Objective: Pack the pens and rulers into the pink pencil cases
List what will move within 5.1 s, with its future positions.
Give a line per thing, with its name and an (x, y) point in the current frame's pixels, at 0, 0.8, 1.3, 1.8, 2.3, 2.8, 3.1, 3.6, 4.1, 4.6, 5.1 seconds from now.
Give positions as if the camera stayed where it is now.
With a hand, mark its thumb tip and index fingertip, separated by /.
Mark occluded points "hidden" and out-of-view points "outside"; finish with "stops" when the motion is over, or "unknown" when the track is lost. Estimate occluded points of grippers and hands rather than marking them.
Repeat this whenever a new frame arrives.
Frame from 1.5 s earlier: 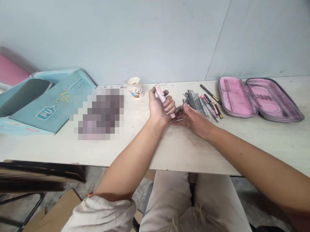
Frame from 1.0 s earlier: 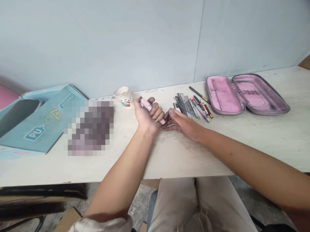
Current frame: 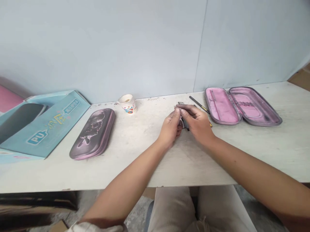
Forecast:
pale pink highlighter: (177, 113) (174, 115) (157, 120) (158, 120) (159, 118) (259, 86) (260, 91) (262, 99) (263, 106) stops
open pink pencil case: (239, 106) (239, 106) (239, 106) (239, 106) (239, 106) (240, 97) (241, 100) (244, 108) (248, 109) stops
black-capped marker: hidden hidden hidden hidden hidden hidden hidden hidden hidden (191, 108) (273, 92)
clear gray rulers and set squares: (186, 113) (186, 113) (186, 113) (186, 113) (186, 113) (186, 113) (186, 113) (185, 110) (178, 114) (176, 113) (176, 113)
left hand: (179, 108)/(182, 120) (171, 106)/(176, 117) (146, 105)/(159, 109) (148, 106)/(160, 110) (147, 104)/(158, 108) (251, 103)/(242, 100) (267, 121)/(249, 113) (215, 117)/(210, 106) (177, 118)/(174, 108) (197, 115)/(195, 113) (264, 104)/(258, 101)
right hand: (182, 110)/(176, 107) (176, 121)/(172, 108) (173, 123)/(170, 124) (173, 122)/(171, 125) (171, 120)/(171, 121) (263, 95)/(258, 89) (267, 102)/(265, 100) (261, 105)/(259, 104) (199, 113)/(200, 112) (197, 113)/(197, 110) (268, 101)/(263, 100)

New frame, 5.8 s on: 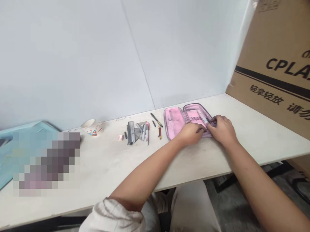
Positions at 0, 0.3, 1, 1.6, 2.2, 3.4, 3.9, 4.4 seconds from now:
black-capped marker: (209, 122) (200, 131) stops
pink and white mechanical pencil: (148, 133) (148, 130) (147, 125) (144, 132) (129, 131) (126, 133) (146, 136) (146, 136)
left hand: (201, 131)/(207, 132) (161, 130)/(166, 128) (133, 134)/(136, 131) (140, 135)/(142, 141) (117, 129)/(120, 128) (114, 128)/(115, 130) (102, 129)/(98, 132) (115, 130)/(113, 131)
right hand: (208, 123)/(211, 121) (208, 125)/(210, 123) (144, 133)/(150, 133) (138, 129)/(137, 123) (133, 134)/(137, 141) (153, 128)/(156, 126) stops

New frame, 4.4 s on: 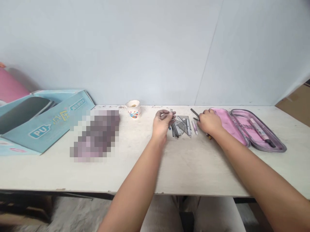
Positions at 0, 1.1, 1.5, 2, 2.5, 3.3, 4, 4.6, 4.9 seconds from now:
pink and white mechanical pencil: (195, 127) (195, 127) (195, 127) (203, 111) (205, 112) (192, 122) stops
small dark lead tube: (196, 119) (189, 122) (179, 113) (182, 115) (188, 119) (182, 123) stops
left hand: (174, 112)/(168, 113) (187, 129)/(192, 124) (179, 121)/(182, 117) (180, 122)/(182, 119) (183, 126)/(186, 122) stops
right hand: (199, 120)/(200, 119) (188, 125)/(190, 116) (198, 121)/(199, 114) (210, 111)/(207, 109) (216, 109)/(210, 108) (200, 115)/(200, 124) (199, 117)/(197, 121) (199, 117)/(197, 120) (200, 115)/(200, 124)

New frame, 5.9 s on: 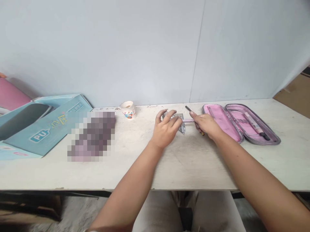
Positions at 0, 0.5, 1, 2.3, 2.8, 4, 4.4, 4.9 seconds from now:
pink and white mechanical pencil: (187, 121) (184, 118) (184, 110) (190, 122) (185, 119) (244, 120) (249, 127) (249, 127)
short black pen cap: hidden hidden hidden (162, 123) (162, 123) (162, 123) (166, 122) (171, 120)
left hand: (175, 122)/(182, 122) (173, 121)/(177, 119) (166, 114)/(163, 107) (188, 129)/(185, 132) (188, 121)/(187, 133) (220, 121)/(218, 119) (159, 123)/(162, 120) (157, 124)/(158, 125)
right hand: (190, 112)/(198, 127) (190, 112)/(190, 118) (196, 108)/(195, 109) (195, 108)/(198, 107) (185, 113)/(180, 118) (247, 118)/(251, 120) (193, 122)/(193, 122) (160, 125)/(161, 124)

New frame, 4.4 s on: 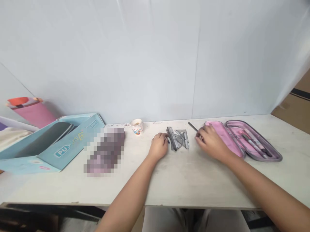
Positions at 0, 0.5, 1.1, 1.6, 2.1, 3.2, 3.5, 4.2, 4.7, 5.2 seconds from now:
dark gray pen: (171, 140) (168, 140) (188, 136) (256, 132) (250, 144) stops
slim black pen: (173, 138) (173, 138) (173, 138) (173, 138) (173, 138) (173, 138) (173, 138) (168, 131) (173, 146) (174, 151)
short black pen cap: (172, 137) (177, 135) (184, 133) hidden hidden hidden hidden hidden hidden hidden
left hand: (166, 138)/(169, 135) (164, 139)/(165, 139) (189, 135)/(189, 137) (257, 144)/(254, 136) (243, 142)/(240, 138) (166, 143)/(168, 140) (167, 142)/(168, 141) (169, 137)/(170, 138) (177, 139)/(178, 146) (178, 139)/(179, 146)
right hand: (197, 137)/(197, 137) (167, 140)/(168, 139) (189, 140)/(187, 137) (260, 135)/(261, 134) (259, 138)/(261, 139) (171, 142)/(174, 137) (171, 140)/(176, 136) (171, 138)/(173, 137) (183, 132)/(184, 124) (179, 134)/(177, 133)

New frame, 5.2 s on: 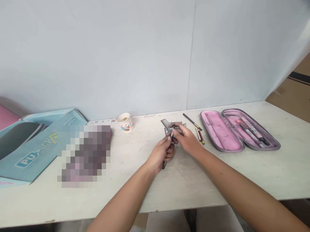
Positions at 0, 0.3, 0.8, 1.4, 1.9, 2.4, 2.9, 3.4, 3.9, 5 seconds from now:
slim black pen: (168, 150) (173, 137) (187, 130) (179, 143) (166, 129) (194, 125) (184, 134) (206, 127) (258, 121) (253, 134)
black and yellow utility knife: (192, 122) (192, 122) (192, 122) (192, 122) (192, 122) (192, 122) (192, 122) (192, 122) (192, 122) (179, 115)
left hand: (172, 136)/(174, 144) (175, 134)/(176, 142) (185, 132)/(186, 141) (184, 132)/(184, 128) (166, 128)/(162, 128) (172, 130)/(169, 132) (177, 134)/(175, 135) (191, 125)/(187, 117) (253, 134)/(247, 128) (179, 131)/(182, 128)
right hand: (173, 131)/(170, 129) (176, 127)/(175, 129) (194, 116)/(192, 119) (180, 123)/(175, 124) (177, 133)/(175, 136) (201, 129)/(199, 127) (196, 134)/(193, 134) (207, 131)/(203, 129) (261, 127)/(257, 125) (183, 120)/(184, 119)

